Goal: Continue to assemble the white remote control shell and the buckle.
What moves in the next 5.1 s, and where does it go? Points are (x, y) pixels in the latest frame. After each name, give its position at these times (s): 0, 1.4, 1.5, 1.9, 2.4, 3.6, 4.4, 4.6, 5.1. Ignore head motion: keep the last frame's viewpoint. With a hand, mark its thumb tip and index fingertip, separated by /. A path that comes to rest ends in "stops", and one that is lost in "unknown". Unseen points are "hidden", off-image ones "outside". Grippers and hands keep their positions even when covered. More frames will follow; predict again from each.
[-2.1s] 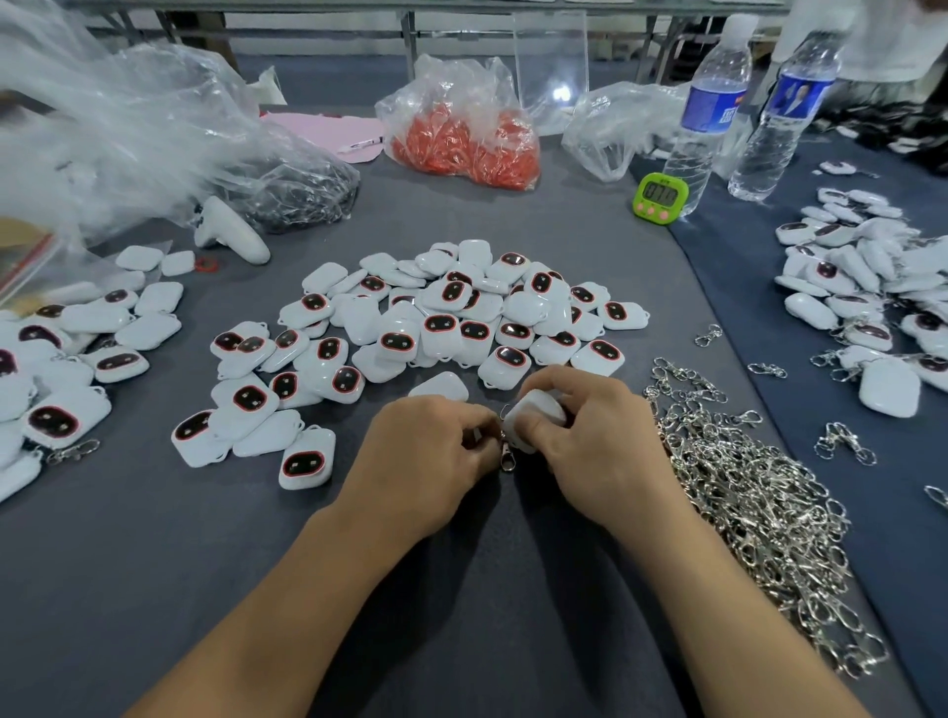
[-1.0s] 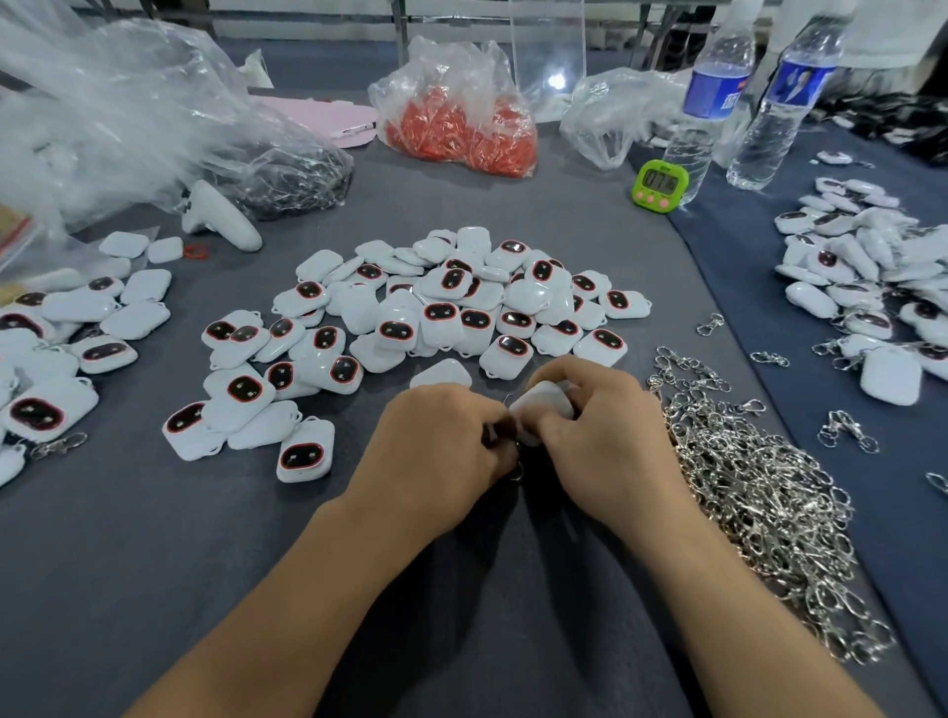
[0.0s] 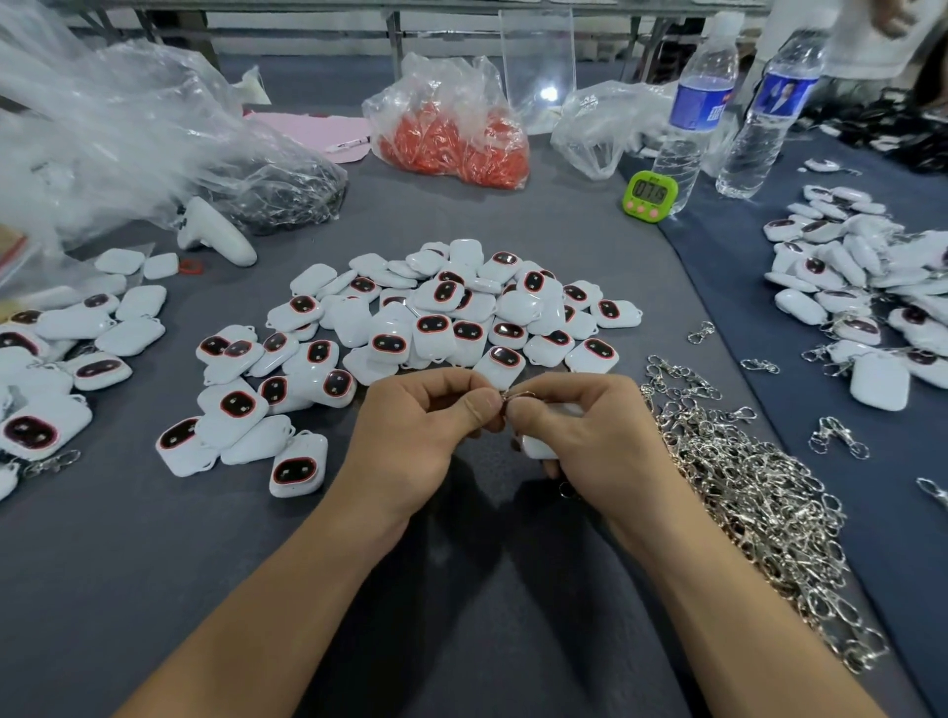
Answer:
white remote control shell: (545, 434) (562, 409) (561, 411) (562, 416) (570, 409) (529, 427) (533, 434) (536, 432) (548, 410)
silver metal buckle: (505, 398) (507, 412) (507, 417) (507, 427) (506, 417) (499, 421) (501, 436) (505, 432) (515, 423)
left hand: (496, 397)/(505, 397) (502, 412)/(511, 398) (505, 418)/(512, 400) (498, 435)/(509, 422) (497, 420)/(506, 410) (507, 445)/(499, 444) (495, 456)/(490, 462) (491, 447)/(480, 465) (519, 411)/(520, 392)
right hand: (504, 404)/(497, 409) (515, 404)/(508, 406) (515, 405)/(508, 405) (511, 413)/(501, 417) (507, 413)/(498, 404) (537, 429)/(517, 420) (545, 446)/(512, 426) (540, 440)/(524, 435) (551, 416)/(524, 410)

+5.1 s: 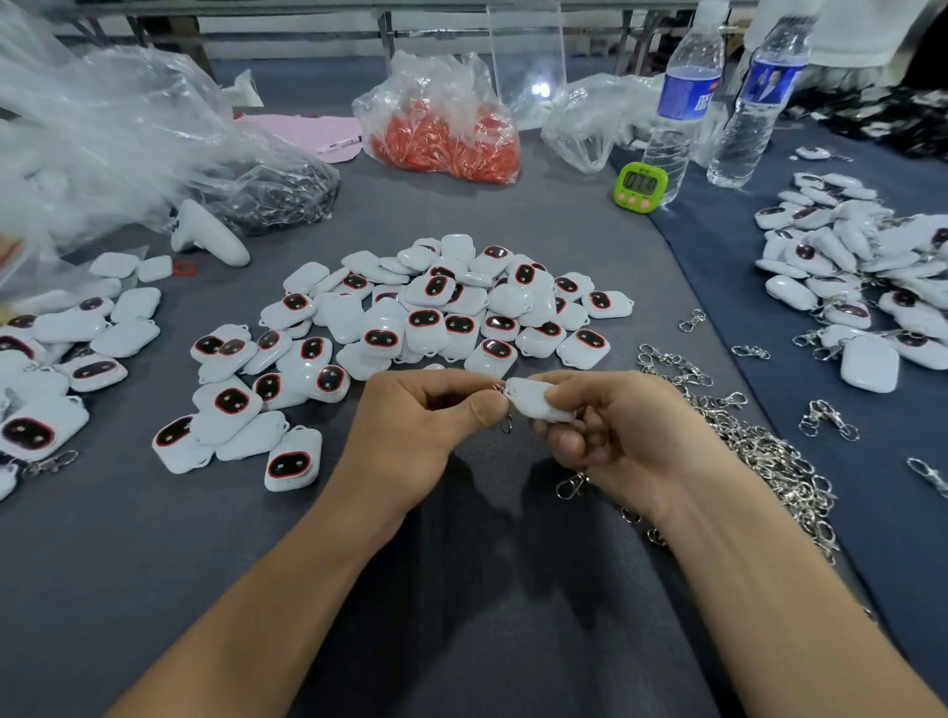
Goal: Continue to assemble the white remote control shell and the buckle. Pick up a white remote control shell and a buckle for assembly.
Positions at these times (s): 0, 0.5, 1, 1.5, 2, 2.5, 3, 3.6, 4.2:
white remote control shell: (539, 400) (516, 407) (528, 388) (529, 392) (525, 389) (514, 383) (726, 268) (799, 317) (799, 317)
silver metal buckle: (505, 412) (483, 424) (495, 388) (495, 411) (491, 404) (591, 347) (698, 287) hidden hidden
white remote control shell: (432, 369) (432, 369) (432, 369) (432, 369) (432, 369) hidden hidden (459, 397) (477, 378)
white remote control shell: (584, 348) (584, 348) (584, 348) (584, 348) (584, 348) (584, 348) (584, 348) (542, 384) (552, 396)
left hand: (509, 400)/(509, 381) (483, 430)/(487, 422) (507, 399)/(503, 391) (501, 405)/(504, 391) (495, 407)/(497, 400) (474, 412)/(471, 424) (475, 394)/(469, 354) (453, 365)/(459, 368) (482, 392)/(489, 362)
right hand: (542, 405)/(515, 400) (521, 416)/(504, 399) (527, 397)/(505, 380) (532, 394)/(509, 384) (530, 387)/(511, 380) (515, 379)/(501, 380) (716, 290)/(670, 290) (550, 396)/(532, 365) (534, 396)/(518, 385)

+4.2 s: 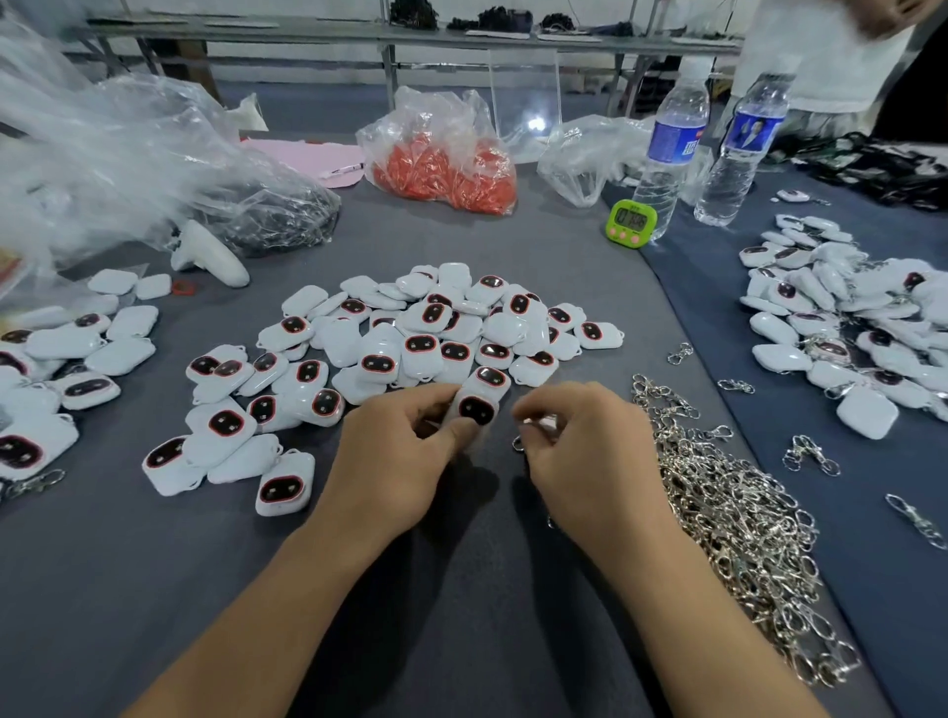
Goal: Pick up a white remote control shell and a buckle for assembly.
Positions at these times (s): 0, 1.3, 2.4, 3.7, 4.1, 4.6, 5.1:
white remote control shell: (474, 409) (534, 423) (545, 417) (546, 417) (541, 421) (555, 417) (557, 417)
silver metal buckle: (524, 437) (489, 403) (492, 417) (491, 419) (490, 426) (499, 411) (497, 421)
left hand: (477, 419)/(484, 391) (475, 393)/(495, 395) (483, 415)/(494, 402) (493, 426)/(494, 414) (489, 411)/(497, 401) (488, 412)/(499, 405) (492, 426)/(504, 414)
right hand: (527, 425)/(513, 414) (501, 440)/(503, 388) (496, 429)/(497, 426) (499, 422)/(495, 419) (492, 426)/(491, 417) (495, 420)/(497, 413) (499, 421)/(496, 416)

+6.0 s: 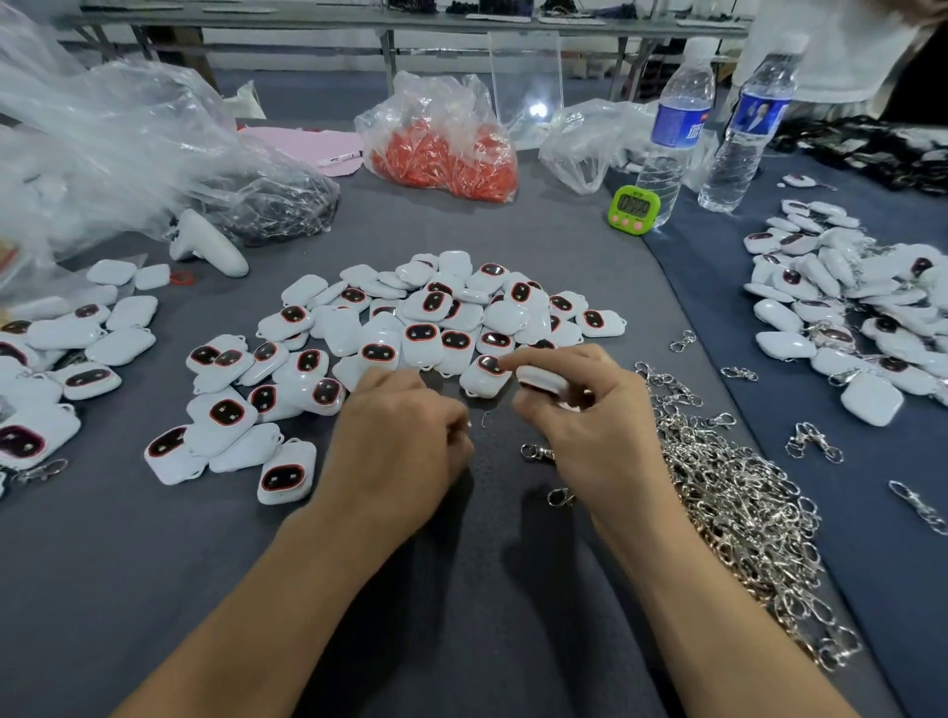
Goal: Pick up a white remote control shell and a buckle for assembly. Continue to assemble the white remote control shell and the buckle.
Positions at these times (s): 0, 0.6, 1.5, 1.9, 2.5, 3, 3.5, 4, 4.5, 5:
white remote control shell: (544, 383) (509, 417) (509, 420) (526, 410) (517, 401) (521, 402) (513, 403) (526, 400) (724, 301) hidden
silver metal buckle: (468, 423) (480, 438) (478, 433) (495, 431) (496, 430) (484, 414) (488, 427) (494, 443) (704, 264) hidden
left hand: (457, 438)/(458, 433) (479, 442)/(488, 430) (481, 436)/(480, 427) (491, 411)/(499, 396) (487, 407)/(497, 430) (483, 420)/(490, 421) (473, 429)/(464, 443) (498, 415)/(501, 434) (491, 435)/(488, 429) (569, 494)/(577, 469)
right hand: (514, 399)/(499, 362) (510, 416)/(491, 395) (510, 426)/(495, 408) (526, 413)/(504, 401) (513, 407)/(503, 381) (518, 408)/(509, 384) (500, 404)/(497, 383) (521, 404)/(502, 381) (684, 322)/(675, 318) (567, 398)/(564, 386)

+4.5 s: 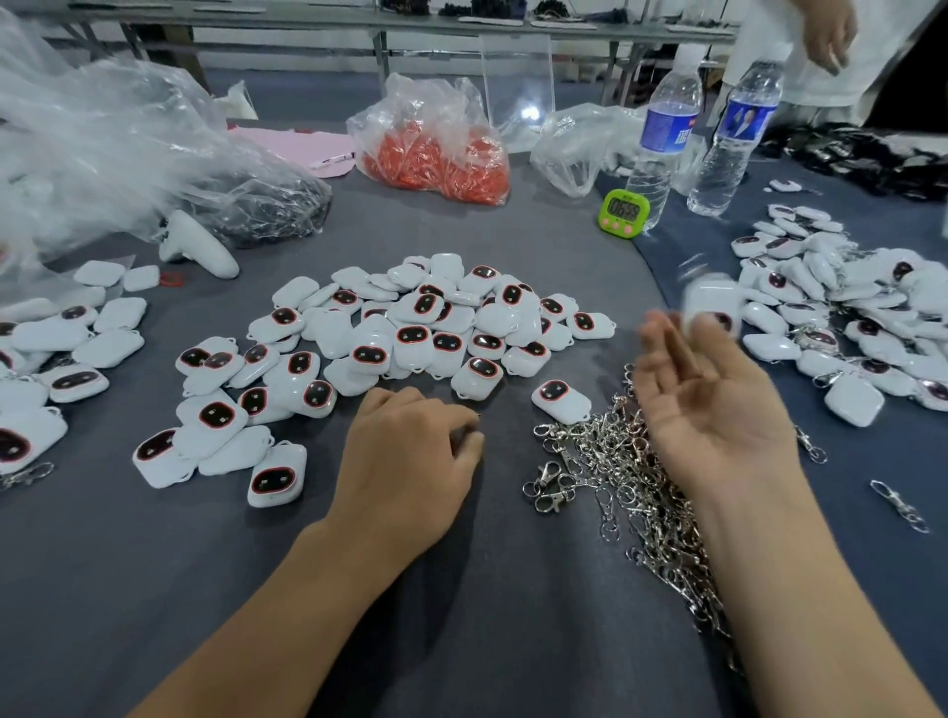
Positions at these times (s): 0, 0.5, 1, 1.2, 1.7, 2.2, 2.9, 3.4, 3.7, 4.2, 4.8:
white remote control shell: (561, 400) (559, 391) (543, 414) (521, 428) (530, 426) (527, 446) (547, 441) (540, 437) (539, 411) stops
silver metal buckle: (544, 481) (543, 482) (470, 387) (477, 381) (482, 391) (486, 392) (487, 389) (496, 390) (483, 415) (483, 417) (486, 424)
left hand: (482, 437)/(479, 431) (560, 496)/(567, 470) (465, 397)/(473, 383) (466, 395)/(477, 377) (476, 399)/(492, 378) (478, 402)/(494, 381) (476, 397)/(486, 370) (494, 394)/(496, 385) (479, 401)/(486, 394) (480, 409)/(484, 398) (484, 424)/(494, 410)
right hand: (672, 325)/(664, 322) (558, 400)/(554, 388) (507, 415)/(531, 397) (479, 406)/(470, 396) (483, 403)/(480, 402) (486, 407)/(474, 405) (504, 393)/(500, 397) (501, 388)/(500, 393) (490, 401)/(483, 408) stops

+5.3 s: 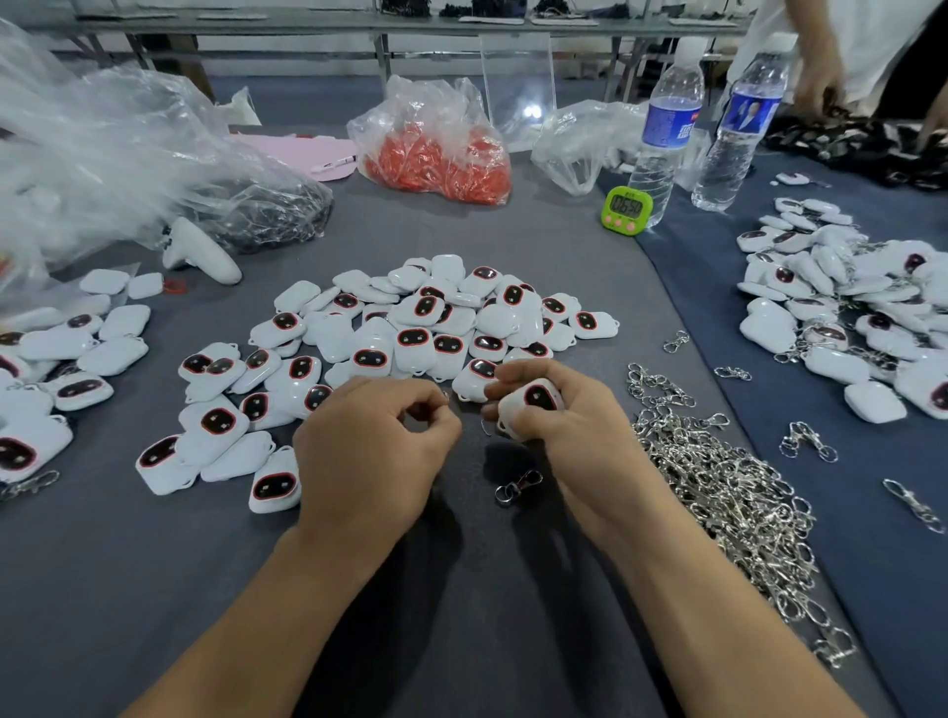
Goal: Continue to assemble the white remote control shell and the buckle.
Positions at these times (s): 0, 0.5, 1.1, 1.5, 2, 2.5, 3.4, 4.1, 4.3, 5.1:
white remote control shell: (529, 409) (515, 414) (506, 428) (503, 432) (506, 421) (508, 427) (503, 435) (518, 418) (519, 423) (507, 412)
silver metal buckle: (446, 397) (475, 438) (474, 435) (473, 433) (472, 430) (477, 448) (475, 447) (481, 413) (478, 443) (472, 418)
left hand: (445, 410)/(444, 417) (478, 460)/(472, 447) (480, 445)/(483, 434) (476, 454)/(464, 454) (478, 439)/(476, 437) (474, 448)/(480, 441) (477, 448)/(469, 449) (492, 409)/(491, 409) (494, 425)/(489, 422) (469, 423)/(474, 416)
right hand: (508, 418)/(496, 383) (525, 380)/(521, 421) (514, 427)/(487, 402) (490, 419)/(484, 399) (510, 423)/(487, 399) (499, 425)/(486, 404) (511, 436)/(482, 415) (522, 426)/(491, 404) (521, 428)/(491, 407) (505, 419)/(484, 396)

